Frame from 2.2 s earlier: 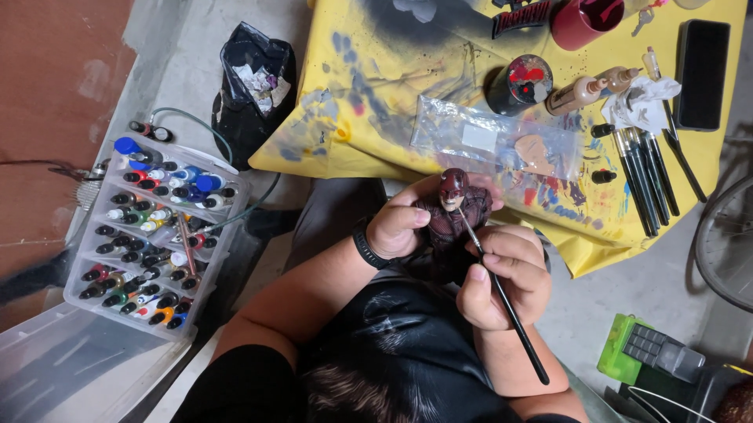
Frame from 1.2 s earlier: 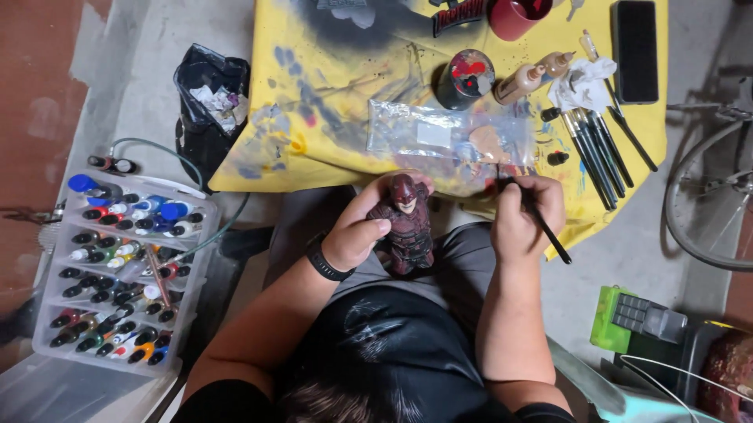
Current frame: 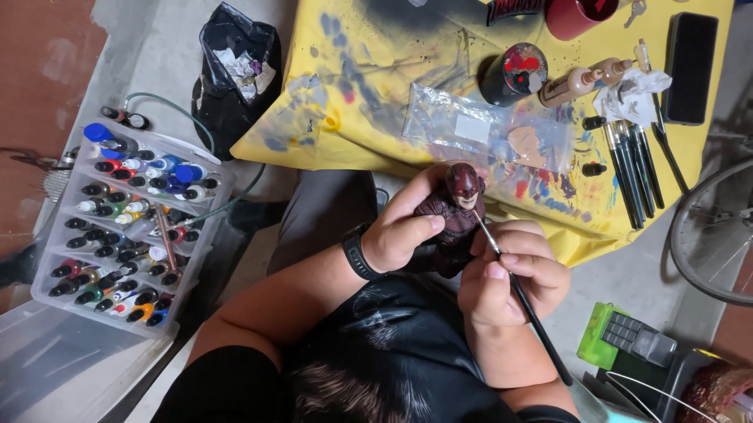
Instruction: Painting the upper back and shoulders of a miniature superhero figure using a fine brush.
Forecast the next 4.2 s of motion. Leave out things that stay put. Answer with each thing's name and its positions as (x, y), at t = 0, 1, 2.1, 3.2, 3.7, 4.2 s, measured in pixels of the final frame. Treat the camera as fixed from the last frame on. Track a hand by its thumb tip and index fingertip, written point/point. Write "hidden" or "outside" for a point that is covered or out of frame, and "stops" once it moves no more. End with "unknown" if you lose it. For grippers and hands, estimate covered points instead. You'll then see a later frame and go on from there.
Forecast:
dark red superhero figure: (451, 223) (442, 217) (444, 218) (445, 217) (444, 216) (432, 213)
fine paintbrush with long black handle: (521, 296) (579, 277) (571, 275) (573, 277) (584, 275) (582, 228)
left hand: (443, 217)/(470, 168) (442, 218)/(458, 179) (445, 219)/(459, 173) (443, 220)/(459, 174) (444, 217)/(460, 173) (429, 213)/(448, 182)
right hand: (492, 264)/(506, 264) (519, 239)/(538, 243) (510, 234)/(526, 238) (512, 231)/(526, 235) (522, 231)/(540, 234) (561, 197)/(567, 191)

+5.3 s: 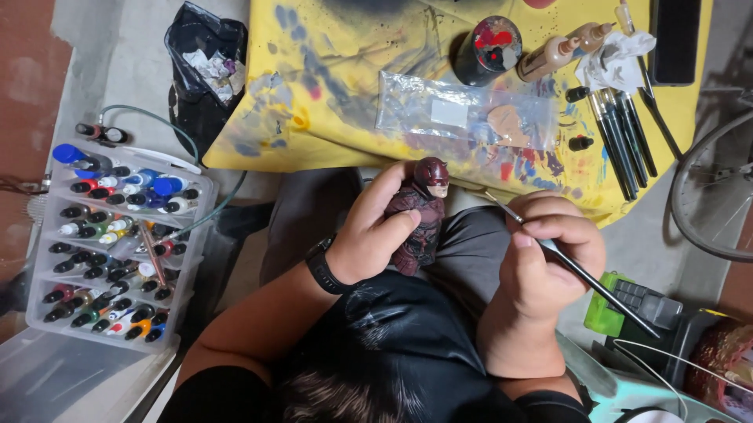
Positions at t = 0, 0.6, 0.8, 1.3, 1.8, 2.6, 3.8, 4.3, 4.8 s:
fine paintbrush with long black handle: (565, 260) (545, 272) (544, 272) (559, 270) (538, 189) (538, 262) stops
right hand: (516, 230)/(533, 232) (496, 238)/(502, 237) (494, 238)/(499, 237) (506, 236)/(514, 233) (510, 157)/(513, 153) (489, 233)/(494, 230) (485, 232)/(490, 231) (489, 231)/(493, 229) (491, 230)/(494, 228)

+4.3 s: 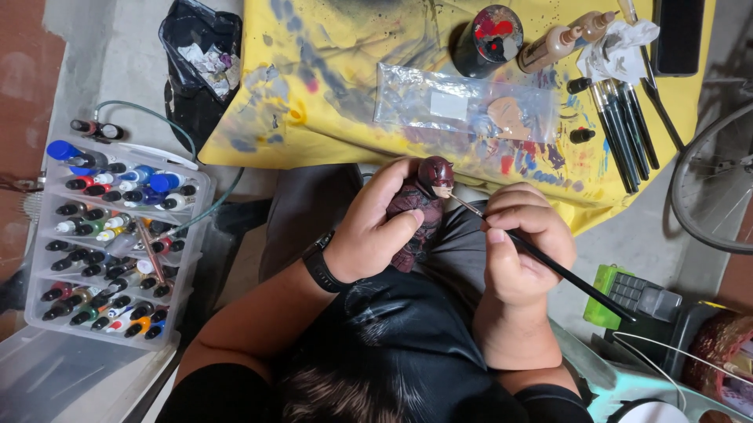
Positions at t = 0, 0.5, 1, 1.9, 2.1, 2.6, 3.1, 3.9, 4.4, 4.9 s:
dark red superhero figure: (420, 211) (422, 211) (421, 211) (425, 222) stops
fine paintbrush with long black handle: (541, 256) (543, 255) (542, 255) (552, 257) (548, 255) (549, 254) (550, 253) (551, 254) (553, 255) (591, 211)
left hand: (423, 209)/(439, 164) (423, 208)/(440, 165) (425, 210)/(443, 164) (416, 213)/(440, 174) (418, 215)/(444, 176) (419, 217)/(444, 179) (419, 218)/(444, 179) (419, 218)/(446, 183) (421, 222)/(450, 183) (411, 217)/(440, 173)
right hand: (490, 225)/(493, 223) (491, 224)/(495, 223) (490, 224)/(494, 220) (501, 232)/(507, 229) (497, 232)/(503, 228) (500, 229)/(506, 226) (498, 228)/(503, 225) (498, 233)/(504, 230) (498, 233)/(504, 230) (560, 169)/(568, 172)

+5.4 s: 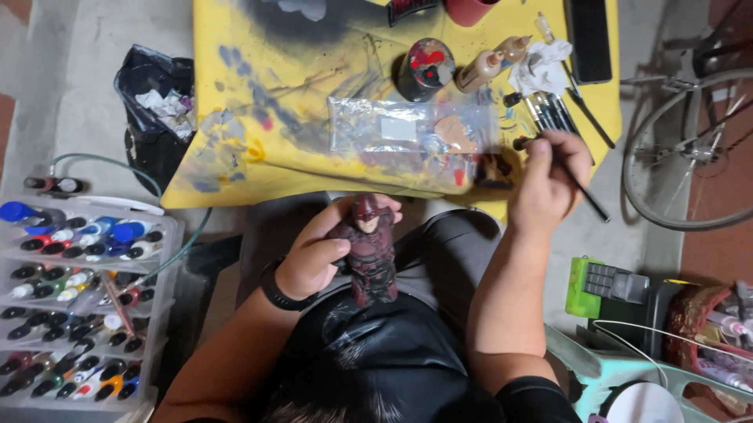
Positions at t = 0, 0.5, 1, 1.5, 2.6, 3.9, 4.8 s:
dark red superhero figure: (369, 249) (364, 251) (369, 251) (365, 257) (372, 256) (391, 224) (406, 218)
fine paintbrush with long black handle: (567, 172) (603, 89) (610, 83) (624, 77) (533, 177) (502, 302) (503, 345)
left hand: (355, 248)/(381, 203) (350, 246)/(379, 202) (352, 247)/(382, 202) (344, 252)/(383, 212) (354, 254)/(392, 210) (375, 267)/(373, 171) (405, 273)/(374, 193)
right hand: (545, 141)/(549, 137) (585, 81)/(581, 80) (586, 77)/(580, 82) (598, 68)/(594, 78) (508, 164)/(504, 164) (481, 289)/(489, 273) (469, 322)/(468, 304)

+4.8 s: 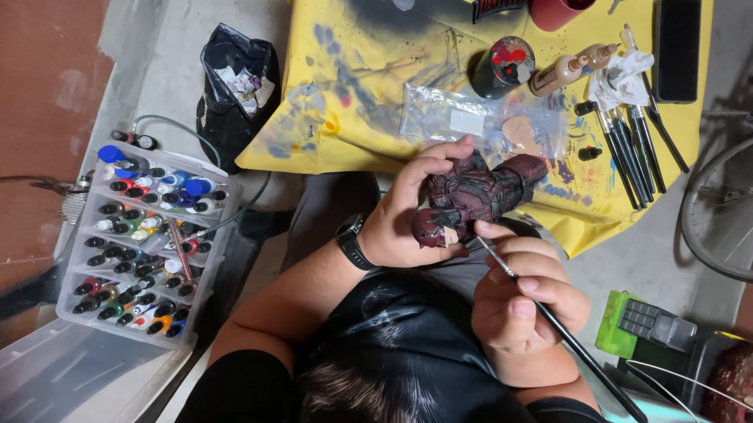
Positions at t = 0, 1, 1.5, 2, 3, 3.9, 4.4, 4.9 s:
fine paintbrush with long black handle: (560, 329) (546, 337) (546, 336) (548, 337) (548, 336) (546, 335) (551, 331) (536, 330)
left hand: (465, 251)/(450, 169) (457, 246)/(451, 176) (460, 246)/(452, 177) (458, 246)/(450, 177) (461, 238)/(453, 174) (461, 240)/(455, 173) (470, 238)/(451, 169) (486, 225)/(452, 160)
right hand: (527, 304)/(527, 287) (508, 307)/(506, 295) (511, 307)/(509, 297) (512, 307)/(510, 296) (510, 303)/(507, 293) (506, 303)/(505, 290) (511, 298)/(509, 283) (487, 289)/(487, 278)

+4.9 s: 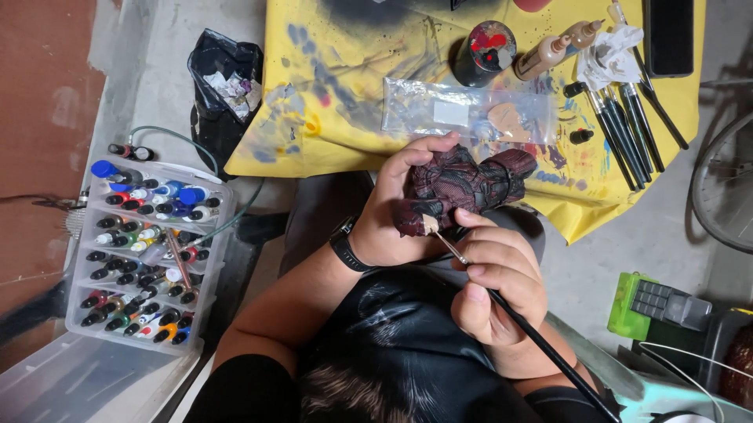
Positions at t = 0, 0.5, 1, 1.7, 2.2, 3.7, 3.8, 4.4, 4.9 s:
fine paintbrush with long black handle: (525, 325) (525, 324) (537, 321) (535, 320) (536, 319) (532, 312) (530, 312) (529, 312) (545, 303)
left hand: (473, 219)/(432, 156) (472, 228)/(431, 157) (475, 220)/(433, 152) (478, 223)/(434, 150) (479, 224)/(434, 151) (482, 237)/(436, 147) (481, 236)/(436, 147) (483, 237)/(437, 148) (476, 236)/(437, 148)
right hand: (474, 286)/(474, 274) (471, 286)/(469, 274) (491, 288)/(492, 272) (490, 286)/(491, 269) (488, 281)/(491, 265) (490, 273)/(493, 258) (488, 271)/(491, 257) (485, 272)/(489, 257) (499, 266)/(500, 256)

